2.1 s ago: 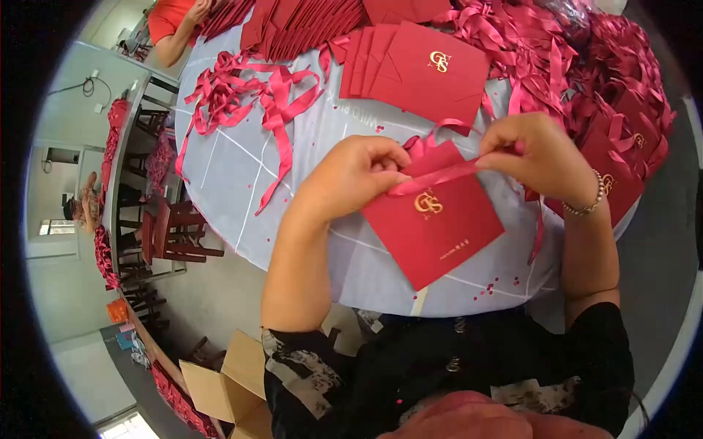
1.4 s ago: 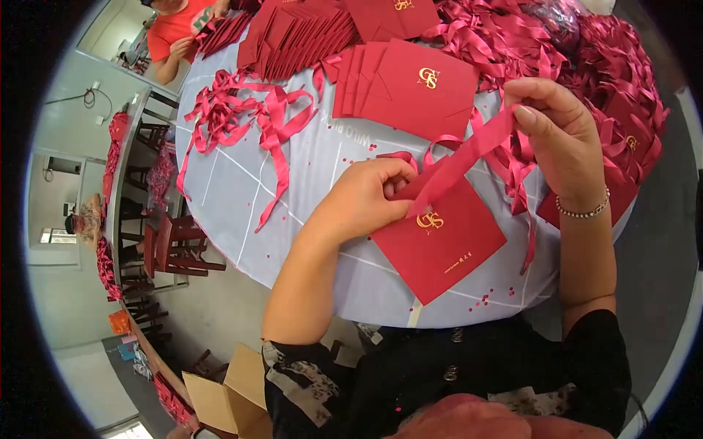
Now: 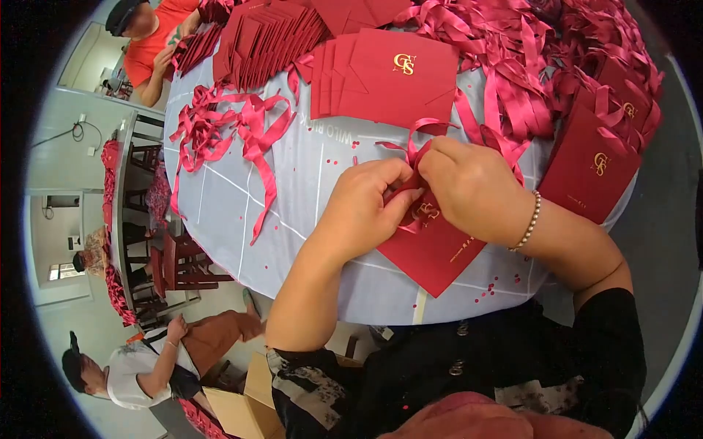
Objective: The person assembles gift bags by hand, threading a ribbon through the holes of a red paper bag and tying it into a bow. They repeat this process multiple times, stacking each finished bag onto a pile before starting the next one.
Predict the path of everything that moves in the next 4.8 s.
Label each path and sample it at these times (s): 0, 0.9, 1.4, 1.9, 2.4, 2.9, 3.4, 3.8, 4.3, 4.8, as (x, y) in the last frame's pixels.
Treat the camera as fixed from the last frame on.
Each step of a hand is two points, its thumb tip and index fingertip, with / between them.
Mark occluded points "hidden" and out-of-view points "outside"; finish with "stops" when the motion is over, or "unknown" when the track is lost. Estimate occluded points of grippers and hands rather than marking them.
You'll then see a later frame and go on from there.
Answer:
red paper gift bag: (431, 230) (435, 235) (433, 257) (440, 244) (434, 241) (579, 149) (601, 190) stops
pink satin ribbon: (413, 225) (448, 202) (452, 230) (446, 205) (401, 161) (596, 110) (618, 164) stops
pink satin ribbon: hidden hidden hidden hidden hidden hidden (377, 134) (379, 136) (390, 142) (393, 148)
left hand: (415, 190)/(406, 185) (411, 203)/(406, 194) (410, 217)/(423, 206) (379, 196)/(383, 200) (358, 158)/(359, 149) (360, 150)/(357, 140) (363, 150)/(359, 143) (362, 156)/(343, 146) (364, 152)/(360, 145) (377, 166)/(377, 157)
right hand: (431, 188)/(432, 173) (443, 178)/(438, 167) (443, 208)/(442, 197) (467, 197)/(473, 181) (468, 194)/(475, 183) (652, 158)/(665, 159) (611, 205)/(623, 196) (507, 181)/(493, 162) (441, 132)/(430, 84) (487, 116)/(472, 86)

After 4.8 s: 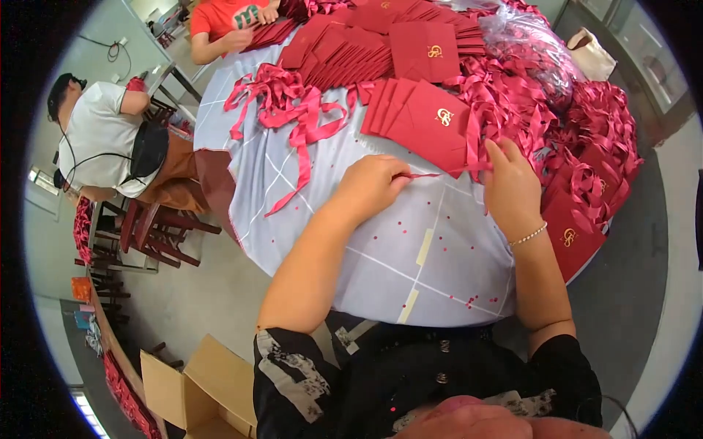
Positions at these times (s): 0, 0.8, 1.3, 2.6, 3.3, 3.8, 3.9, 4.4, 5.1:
red paper gift bag: (436, 125) (434, 126) (413, 167) (412, 171) (432, 217) (427, 217) (428, 217) (433, 218) (453, 233)
stack of flat red paper bags: (400, 112) (406, 116) (415, 131) (412, 133) (413, 140) stops
pink satin ribbon: (417, 176) (447, 175) hidden (474, 210) (515, 215) (505, 213) (507, 212) (505, 209) hidden
left hand: (406, 182)/(407, 176) (407, 130)/(387, 116) (400, 165)/(364, 135) (382, 153)/(366, 138) (410, 190)/(404, 163) (413, 193)/(408, 167) (412, 192)/(406, 166) (413, 192)/(412, 171) (426, 209)/(431, 191)
right hand: (495, 167)/(490, 144) (476, 155)/(479, 153) (459, 188)/(471, 181) (478, 211)/(478, 192) (433, 191)/(429, 191) (425, 175)/(429, 172) (424, 177)/(429, 174) (424, 185)/(427, 182) (443, 208)/(447, 194)

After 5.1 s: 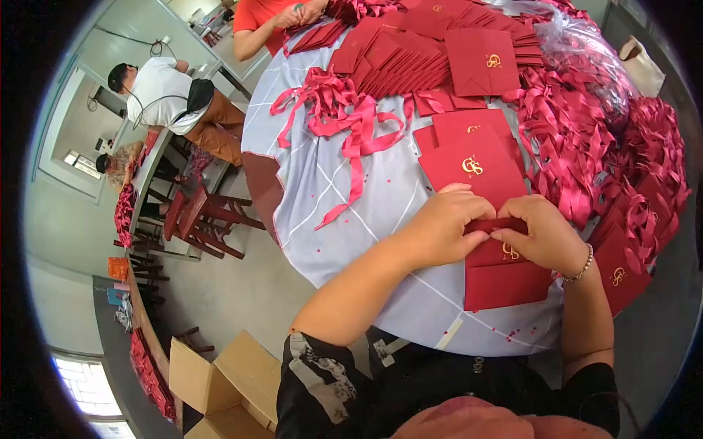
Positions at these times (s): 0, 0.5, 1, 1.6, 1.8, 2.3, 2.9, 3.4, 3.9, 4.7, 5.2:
red paper gift bag: (506, 263) (506, 269) (510, 286) (500, 292) (494, 297) (503, 300) (498, 289) (492, 292) (499, 289) (471, 254) (473, 259)
pink satin ribbon: hidden hidden (472, 244) (490, 262) (488, 261) (484, 257) (478, 253) (477, 262) (487, 253) (511, 201) (493, 244)
left hand: (482, 239)/(489, 220) (482, 245)/(489, 229) (478, 248)/(483, 245) (462, 262)/(469, 262) (458, 266)/(466, 265) (466, 279)/(471, 277) (425, 198)/(443, 178) (480, 234)/(489, 226) (485, 251)/(496, 246) (464, 221)/(472, 213) (475, 234)/(477, 222)
right hand: (500, 238)/(504, 223) (495, 243)/(501, 236) (493, 261)/(500, 245) (485, 281)/(492, 262) (484, 280)/(491, 267) (485, 288)/(493, 279) (493, 274)/(491, 257) (480, 274)/(490, 260) (494, 259)/(505, 257) (568, 170)/(565, 157) (531, 203)/(549, 215)

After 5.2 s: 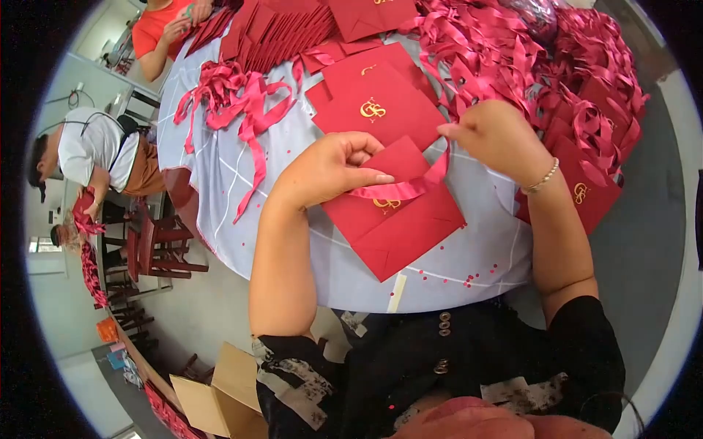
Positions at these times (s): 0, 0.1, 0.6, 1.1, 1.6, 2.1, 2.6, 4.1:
red paper gift bag: (393, 209) (395, 208) (396, 215) (392, 206) (395, 206) (398, 206) (404, 213) (401, 247)
pink satin ribbon: (415, 187) (415, 187) (424, 134) (405, 183) (401, 186) (399, 186) (430, 190) (433, 235)
left hand: (386, 181)/(387, 167) (387, 180)/(389, 166) (382, 199)/(391, 174) (379, 174)/(380, 163) (383, 170)/(379, 161) (384, 169)/(377, 160) (395, 178)/(388, 168) (395, 205)/(406, 196)
right hand: (448, 130)/(475, 139) (443, 135)/(472, 142) (457, 79)/(445, 82) (412, 158)/(399, 148) (400, 158)/(408, 153) (401, 159)/(408, 154) (416, 143)/(417, 136) (425, 201)/(428, 195)

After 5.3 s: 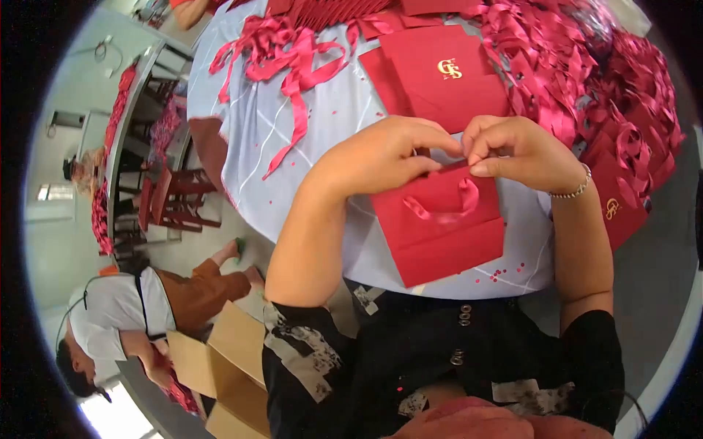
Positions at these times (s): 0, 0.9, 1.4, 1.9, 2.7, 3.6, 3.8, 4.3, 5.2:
red paper gift bag: (439, 223) (460, 232) (481, 201) (469, 205) (458, 162) (463, 170) (465, 172) (481, 172) (471, 171)
pink satin ribbon: (450, 211) (450, 163) (482, 151) (488, 122) (492, 91) (489, 88) (493, 98) (496, 96) (501, 91)
pink satin ribbon: hidden hidden hidden hidden (523, 96) (531, 68) (529, 100) (526, 99) (536, 109)
left hand: (435, 162)/(450, 148) (448, 151)/(430, 151) (424, 85)/(415, 74) (484, 180)/(454, 125) (426, 129)/(414, 117) (439, 143)/(411, 131) (442, 148)/(421, 130) (449, 151)/(444, 121) (442, 146)/(429, 126)
right hand: (476, 175)/(479, 172) (512, 197)/(514, 194) (529, 149)/(533, 148) (496, 140)/(497, 118) (531, 105)/(529, 103) (530, 85)/(536, 78) (466, 150)/(465, 130) (474, 132)/(479, 123) (458, 137)/(462, 136)

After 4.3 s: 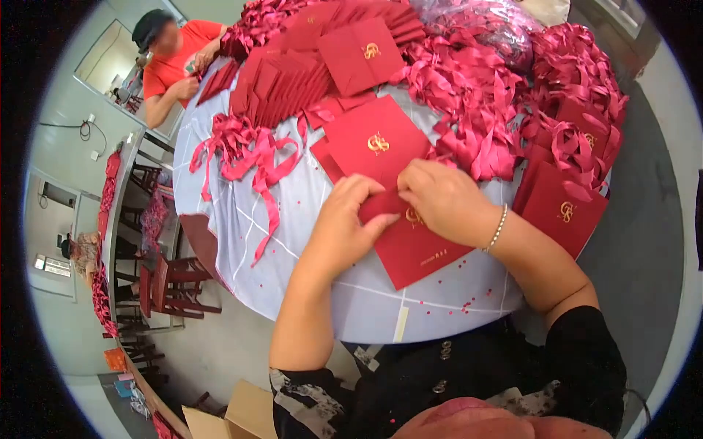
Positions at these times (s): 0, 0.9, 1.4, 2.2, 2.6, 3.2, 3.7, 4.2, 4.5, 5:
red paper gift bag: (421, 227) (413, 229) (420, 237) (431, 239) (434, 255) (438, 248) (437, 261) (398, 240) (400, 240) (407, 245)
pink satin ribbon: (420, 158) (422, 153) (423, 157) hidden hidden hidden (432, 174) (394, 158) stops
pink satin ribbon: (445, 151) (456, 157) (444, 162) (410, 217) (416, 242) (414, 228) (412, 240) (409, 192) (414, 175) (410, 227)
left hand: (391, 218)/(379, 194) (385, 214)/(369, 201) (389, 217)/(380, 204) (397, 229)/(385, 209) (389, 240)/(398, 234) (345, 219)/(353, 210) (402, 214)/(408, 197) (364, 213)/(364, 209) (367, 213)/(365, 209) (390, 217)/(380, 214)
right hand: (407, 195)/(409, 187) (394, 204)/(399, 201) (398, 203)/(400, 202) (423, 210)/(418, 197) (423, 234)/(420, 226) (434, 227)/(431, 221) (417, 246)/(417, 229) (445, 162)/(444, 166) (458, 119)/(451, 114) (417, 193)/(404, 180)

